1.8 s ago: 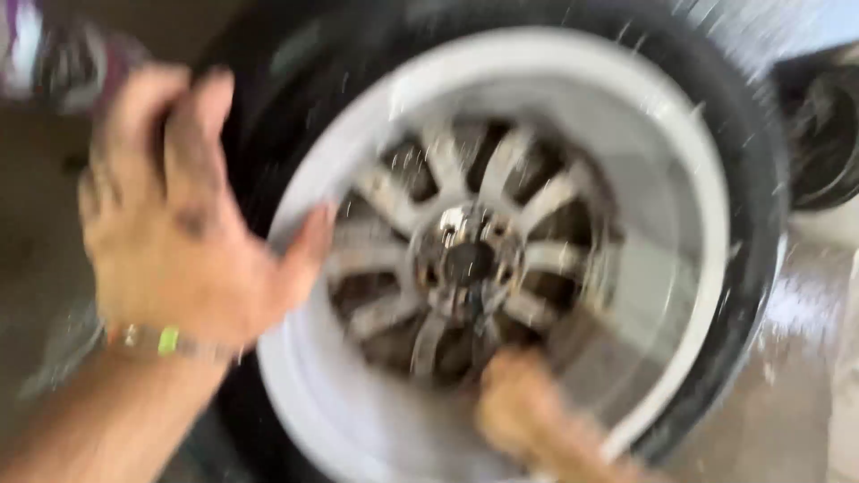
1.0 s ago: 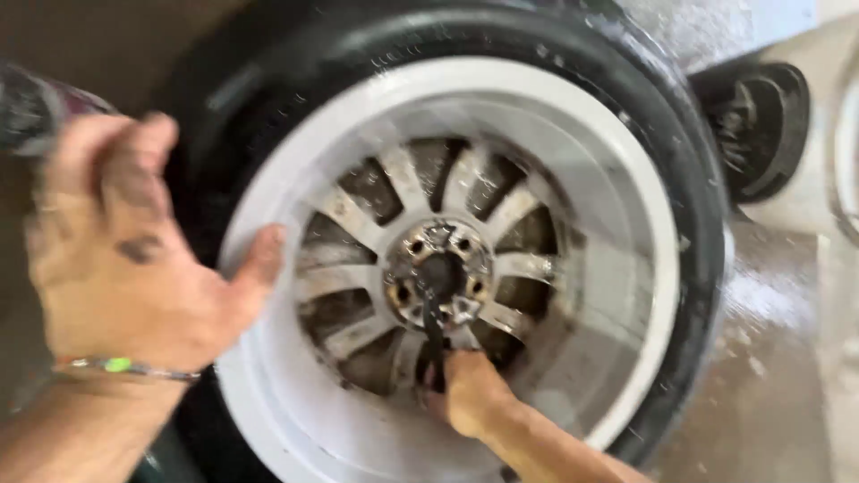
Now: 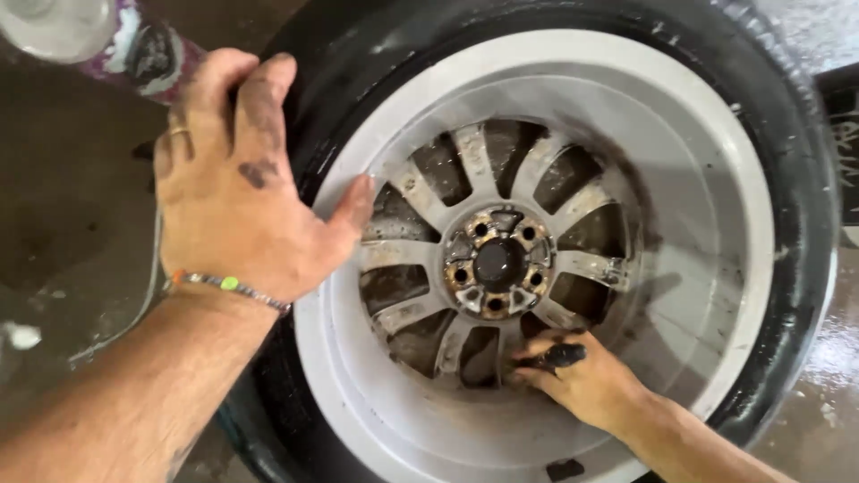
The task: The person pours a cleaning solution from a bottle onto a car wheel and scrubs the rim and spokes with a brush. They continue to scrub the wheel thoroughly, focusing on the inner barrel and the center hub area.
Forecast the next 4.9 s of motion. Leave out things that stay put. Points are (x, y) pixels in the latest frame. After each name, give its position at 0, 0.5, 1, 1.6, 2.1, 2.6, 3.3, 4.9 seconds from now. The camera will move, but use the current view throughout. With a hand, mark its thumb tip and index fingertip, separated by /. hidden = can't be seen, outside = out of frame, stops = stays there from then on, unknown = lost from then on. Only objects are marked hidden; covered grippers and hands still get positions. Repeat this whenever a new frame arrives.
black-handled wheel brush with pale bristles: (550, 358) (541, 382) (545, 377) (527, 385) (536, 377) (571, 406) (558, 398) (554, 427)
right hand: (526, 376)/(514, 369) (547, 382)/(501, 373) (523, 365)/(500, 354) (511, 377)/(493, 367) (506, 375)/(497, 368) (546, 403)/(540, 378) (541, 407)/(520, 384) (529, 414)/(525, 399)

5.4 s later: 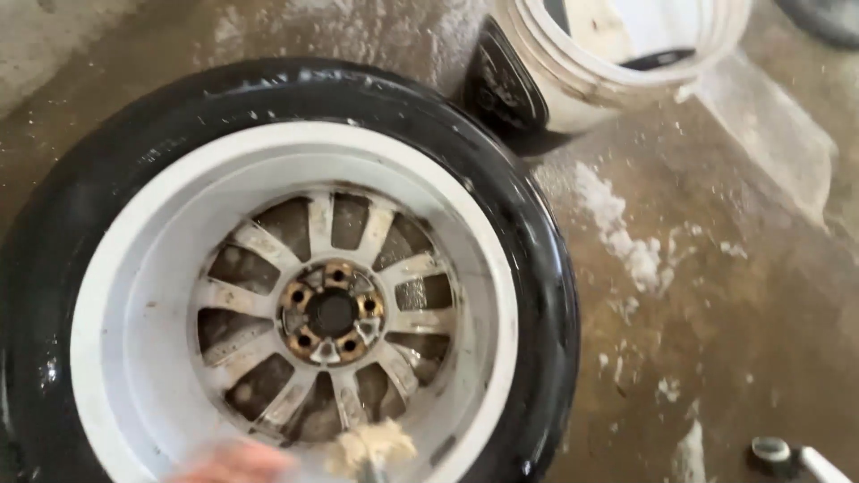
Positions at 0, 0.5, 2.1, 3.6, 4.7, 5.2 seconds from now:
black-handled wheel brush with pale bristles: (374, 467) (317, 415) (360, 428) (373, 404) (391, 406) (387, 413)
left hand: (110, 436)/(108, 452) (333, 431)/(344, 422) (392, 398)/(377, 408) (400, 380)/(378, 410) (418, 387)/(391, 416) (410, 390)/(382, 422)
right hand: (425, 363)/(429, 345) (517, 246)/(521, 201) (506, 229)/(511, 190) stops

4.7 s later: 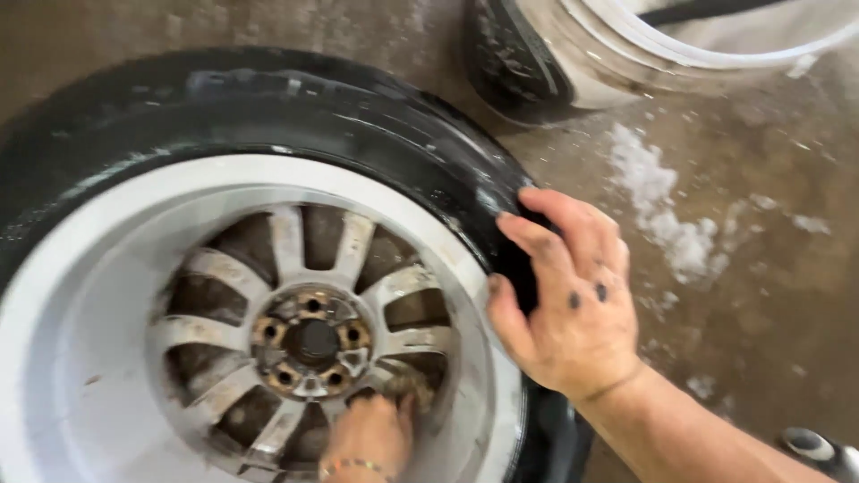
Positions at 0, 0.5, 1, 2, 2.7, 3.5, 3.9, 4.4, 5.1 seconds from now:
black-handled wheel brush with pale bristles: (383, 419) (378, 426) (368, 414) (380, 423) (375, 434) (351, 450) (369, 437) (363, 448) (358, 457)
left hand: (410, 399)/(384, 425) (401, 402)/(375, 432) (395, 383)/(367, 417) (380, 422)/(398, 393) (406, 417)/(418, 408) (400, 414)/(426, 405) (414, 416)/(436, 409) (411, 421)/(429, 414) (419, 409)/(436, 405)

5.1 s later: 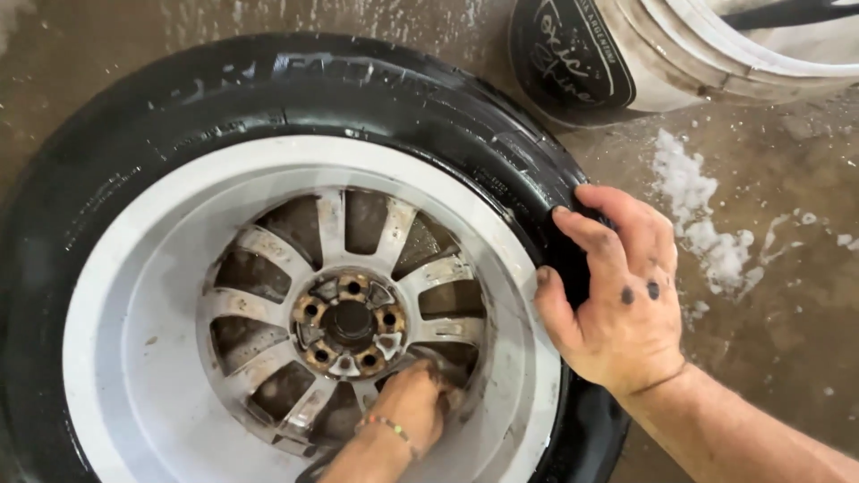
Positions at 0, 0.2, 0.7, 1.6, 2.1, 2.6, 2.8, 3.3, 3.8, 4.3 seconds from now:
black-handled wheel brush with pale bristles: (383, 436) (383, 428) (388, 431) (378, 420) (399, 423) (409, 414) (400, 417) (400, 402) (409, 404) (413, 410)
left hand: (444, 395)/(459, 393) (428, 394)/(444, 390) (445, 398)/(458, 405) (401, 421)/(410, 403) (437, 396)/(449, 389) (428, 394)/(433, 392) (420, 405)/(451, 409) (407, 384)/(425, 381) (425, 399)/(434, 392) (440, 395)/(443, 389)

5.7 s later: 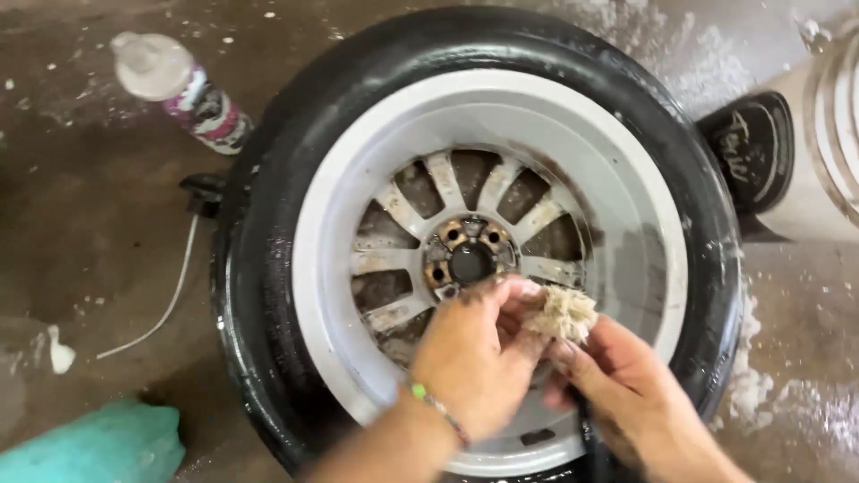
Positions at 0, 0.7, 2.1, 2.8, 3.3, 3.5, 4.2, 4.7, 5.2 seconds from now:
black-handled wheel brush with pale bristles: (581, 389) (581, 327) (576, 317) (578, 314) (568, 312) (571, 320) (570, 319) (567, 316) (570, 334)
left hand: (543, 330)/(552, 307) (380, 282)/(356, 268) (379, 282)/(350, 282) (381, 282)/(354, 278) (380, 284)/(352, 281) (379, 287)/(354, 280) (381, 288)/(348, 280) (382, 288)/(349, 283) (387, 283)/(358, 273)
right hand: (563, 357)/(544, 354) (541, 348)/(519, 344) (539, 358)/(507, 359) (527, 354)/(496, 348) (525, 355)/(500, 350) (543, 370)/(545, 372) (555, 372)/(551, 376) (525, 358)/(512, 360) (528, 378)/(531, 383)

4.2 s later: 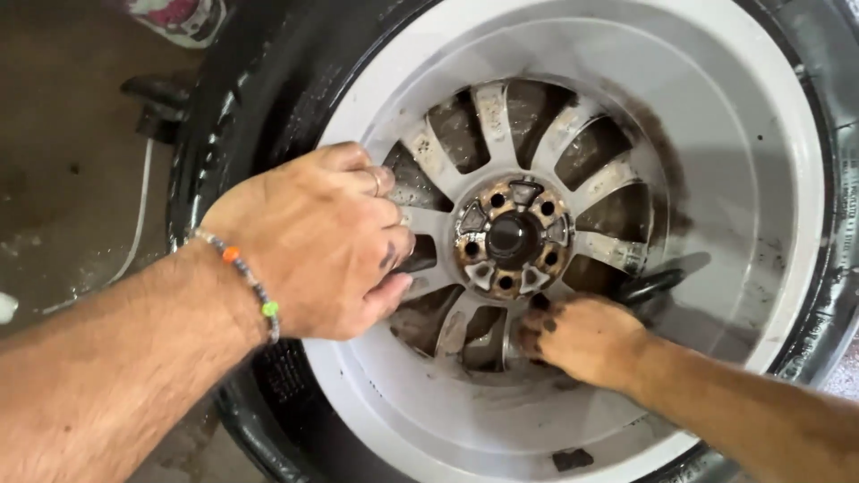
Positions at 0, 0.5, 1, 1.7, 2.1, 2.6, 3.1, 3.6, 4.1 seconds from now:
black-handled wheel brush with pale bristles: (611, 303) (614, 305) (609, 322) (605, 321) (603, 315) (596, 318) (606, 323) (656, 308) (569, 351)
left hand: (413, 287)/(365, 262) (415, 288)/(366, 266) (422, 284)/(380, 259) (420, 281)/(375, 255) (418, 280)/(373, 262) (415, 282)/(369, 259) (418, 280)/(375, 254) (419, 285)/(382, 258) (421, 284)/(372, 268)
right hand: (583, 358)/(576, 361) (555, 345)/(539, 343) (553, 362)/(554, 366) (567, 359)/(560, 357) (560, 361)/(560, 367) (557, 361)/(561, 373) (551, 358)/(548, 366) (606, 372)/(595, 378) (521, 406)/(549, 396)

